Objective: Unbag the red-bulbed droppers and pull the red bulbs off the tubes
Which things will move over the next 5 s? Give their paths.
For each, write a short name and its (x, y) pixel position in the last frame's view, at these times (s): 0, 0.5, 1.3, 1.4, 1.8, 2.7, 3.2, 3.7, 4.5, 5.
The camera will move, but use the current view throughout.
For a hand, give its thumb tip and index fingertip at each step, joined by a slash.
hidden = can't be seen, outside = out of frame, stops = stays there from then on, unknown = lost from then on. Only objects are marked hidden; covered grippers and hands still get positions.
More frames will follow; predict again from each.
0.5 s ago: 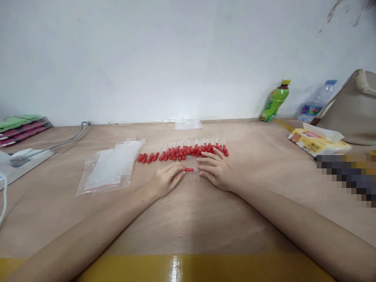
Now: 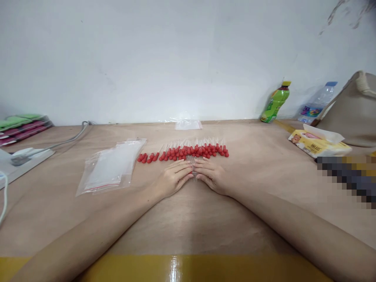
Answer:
red rubber bulb: (192, 173) (191, 177) (189, 178) (189, 178) (177, 171) hidden hidden hidden hidden hidden
clear dropper tube: (197, 173) (196, 177) (196, 177) (196, 178) (204, 168) hidden hidden hidden hidden hidden
red rubber bulb: (162, 157) (162, 157) (162, 157) (162, 157) (162, 157) (162, 157) (162, 157) (184, 165) (192, 173) (192, 174)
clear dropper tube: hidden hidden hidden hidden hidden hidden hidden (195, 164) (198, 173) (196, 173)
left hand: (192, 176)/(196, 169) (193, 179)/(197, 175) (190, 180)/(194, 176) (190, 180)/(194, 176) (178, 173)/(182, 170) (157, 157)/(155, 154) (156, 154)/(154, 154) (176, 167)/(179, 164) (192, 177)/(196, 172) (192, 177)/(196, 171)
right hand: (197, 177)/(192, 172) (200, 178)/(195, 178) (202, 179)/(196, 178) (202, 179)/(196, 178) (208, 171)/(202, 171) (201, 169)/(201, 167) (195, 174)/(197, 165) (203, 167)/(204, 150) (199, 176)/(197, 174) (197, 175)/(194, 174)

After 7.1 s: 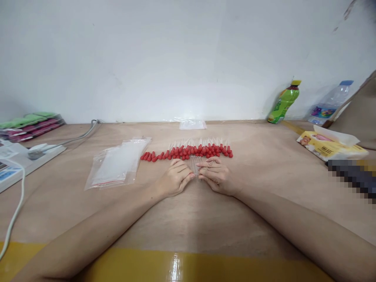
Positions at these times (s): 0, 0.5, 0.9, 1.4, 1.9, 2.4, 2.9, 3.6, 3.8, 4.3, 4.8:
red rubber bulb: (192, 174) (179, 166) (147, 147) hidden hidden hidden hidden hidden hidden hidden hidden
clear dropper tube: (199, 174) (201, 166) (204, 161) hidden hidden hidden hidden hidden hidden hidden hidden
red rubber bulb: hidden hidden hidden (161, 156) (160, 157) (161, 146) (187, 168) (193, 174) stops
clear dropper tube: hidden hidden hidden hidden hidden (169, 136) (199, 169) (199, 174) stops
left hand: (193, 175)/(192, 177) (178, 165)/(181, 162) (148, 150)/(148, 143) (154, 154)/(149, 152) (168, 159)/(163, 154) (159, 148)/(158, 150) (182, 170)/(183, 168) (193, 175)/(197, 170) (194, 176)/(198, 171) (193, 177)/(197, 175) (193, 177)/(197, 176)
right hand: (201, 176)/(198, 177) (208, 168)/(203, 165) (212, 164)/(209, 163) (202, 171)/(203, 165) (199, 178)/(201, 165) (200, 178)/(201, 160) (201, 172)/(198, 161) (199, 177)/(196, 169) (200, 175)/(195, 172) (201, 177)/(199, 179) (203, 178)/(199, 177)

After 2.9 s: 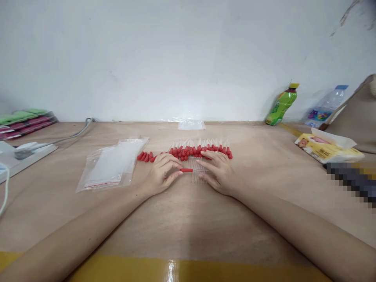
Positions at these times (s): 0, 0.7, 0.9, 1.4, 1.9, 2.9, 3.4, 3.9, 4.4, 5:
red rubber bulb: (186, 170) (192, 176) (193, 176) (192, 177) (192, 177) (191, 177) (188, 179) (146, 146) hidden hidden
clear dropper tube: (199, 171) (199, 176) (197, 176) (197, 177) (197, 177) (196, 177) (196, 179) (209, 160) hidden hidden
left hand: (181, 172)/(182, 169) (192, 177)/(197, 172) (193, 178)/(197, 173) (192, 179)/(196, 177) (192, 179)/(196, 178) (192, 178)/(194, 179) (189, 181)/(190, 181) (146, 147)/(147, 144) (149, 150)/(146, 149) (164, 156)/(161, 156)
right hand: (200, 174)/(197, 163) (198, 179)/(195, 171) (199, 177)/(194, 174) (201, 179)/(198, 181) (203, 180)/(198, 179) (200, 179)/(198, 181) (204, 180)/(199, 179) (215, 165)/(210, 162) (211, 170)/(206, 168) (205, 170)/(204, 164)

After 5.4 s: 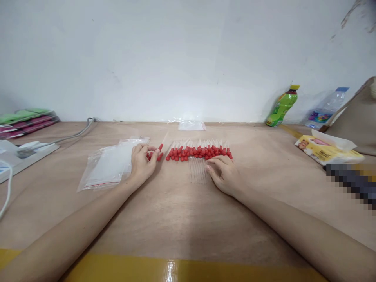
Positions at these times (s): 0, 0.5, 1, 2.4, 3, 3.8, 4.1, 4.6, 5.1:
red rubber bulb: (160, 147) (186, 171) (189, 174) (188, 179) (139, 143) hidden hidden hidden hidden
clear dropper tube: (166, 137) (198, 172) (196, 174) (195, 180) (201, 160) hidden hidden hidden hidden
red rubber bulb: (168, 157) (168, 157) (168, 157) (168, 157) (168, 157) (169, 154) (170, 152) (176, 162) (184, 172)
clear dropper tube: hidden hidden hidden hidden hidden hidden hidden (188, 154) (197, 173)
left hand: (158, 151)/(157, 152) (180, 173)/(183, 172) (190, 178)/(194, 172) (188, 183)/(192, 179) (139, 145)/(139, 143) (173, 152)/(170, 150) (178, 151)/(173, 151) (175, 166)/(174, 164) (181, 176)/(183, 168)
right hand: (209, 167)/(207, 162) (202, 175)/(199, 168) (200, 177)/(199, 176) (202, 182)/(196, 181) (208, 165)/(205, 163) (190, 180)/(193, 169) (201, 171)/(203, 166) (205, 170)/(204, 152) (200, 176)/(197, 172)

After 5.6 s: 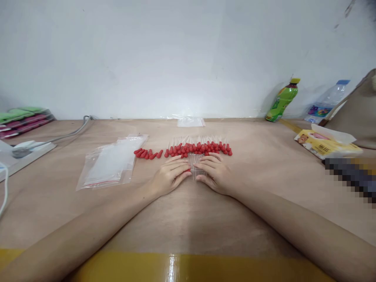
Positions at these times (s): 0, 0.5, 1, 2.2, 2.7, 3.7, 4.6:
red rubber bulb: (189, 171) (191, 173) (189, 175) (145, 148) hidden hidden hidden
clear dropper tube: (196, 172) (196, 173) (195, 174) (201, 157) hidden hidden hidden
red rubber bulb: (166, 154) (166, 154) (166, 154) (166, 154) (166, 153) (188, 165) (193, 172)
left hand: (189, 174)/(193, 169) (191, 177)/(195, 173) (189, 177)/(192, 174) (150, 149)/(148, 147) (167, 149)/(164, 146) (184, 168)/(184, 165) (194, 175)/(198, 170)
right hand: (196, 177)/(193, 168) (197, 176)/(193, 175) (201, 177)/(195, 176) (205, 161)/(203, 162) (196, 175)/(198, 162) (201, 169)/(200, 154) (199, 172)/(198, 172)

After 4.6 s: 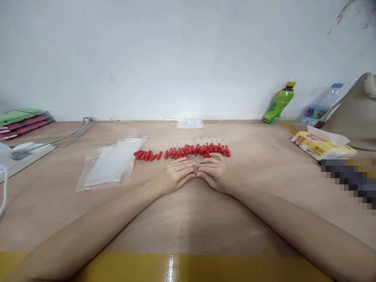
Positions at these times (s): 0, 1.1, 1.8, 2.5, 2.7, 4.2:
clear dropper tube: (197, 172) (196, 175) (206, 158) (198, 159) hidden hidden
red-bulbed dropper: (166, 154) (166, 154) (166, 154) (166, 154) (166, 154) (194, 165)
left hand: (194, 176)/(197, 171) (191, 178)/(193, 175) (169, 157)/(171, 157) (155, 152)/(151, 149) (160, 155)/(156, 153) (183, 167)/(184, 168)
right hand: (198, 173)/(197, 173) (200, 178)/(198, 177) (209, 164)/(205, 163) (200, 162)/(199, 163) (192, 170)/(195, 165) (202, 168)/(200, 163)

